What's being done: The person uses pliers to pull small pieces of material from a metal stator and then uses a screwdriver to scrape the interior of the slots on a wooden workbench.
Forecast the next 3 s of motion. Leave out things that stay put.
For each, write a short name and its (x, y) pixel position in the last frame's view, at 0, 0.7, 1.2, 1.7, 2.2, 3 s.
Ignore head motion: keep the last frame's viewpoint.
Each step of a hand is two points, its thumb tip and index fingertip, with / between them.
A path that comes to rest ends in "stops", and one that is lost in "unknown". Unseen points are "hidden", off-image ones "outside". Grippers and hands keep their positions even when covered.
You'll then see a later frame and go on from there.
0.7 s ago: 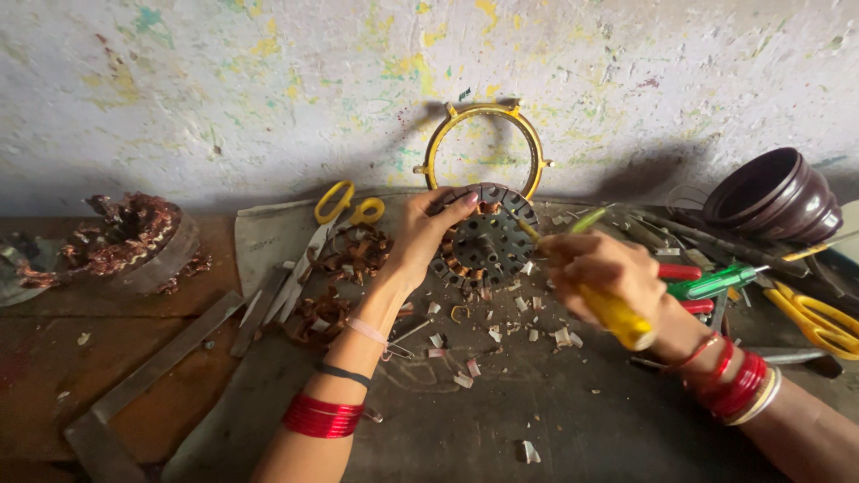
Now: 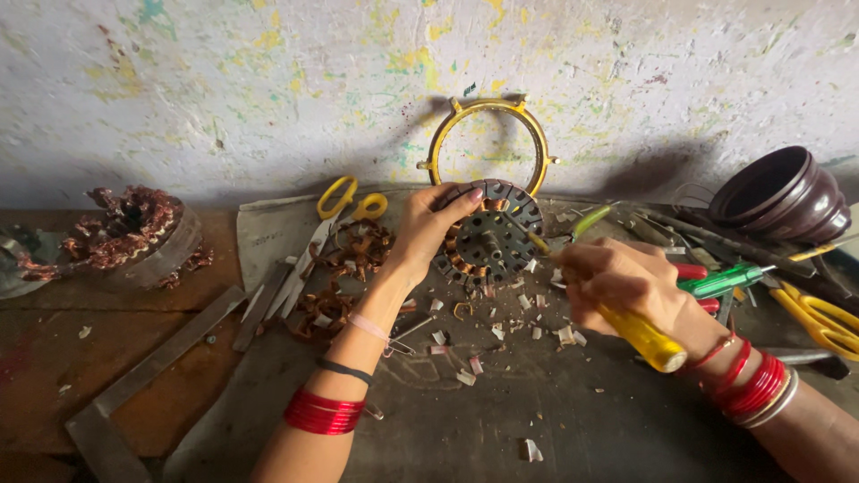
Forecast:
yellow-handled screwdriver: (615, 311) (614, 315) (612, 312) (608, 318) (610, 317) (607, 293)
right hand: (570, 274)/(590, 288) (567, 275)/(590, 297) (566, 274)/(597, 295) (563, 279)/(588, 298) (567, 282)/(591, 301) (562, 270)/(589, 264)

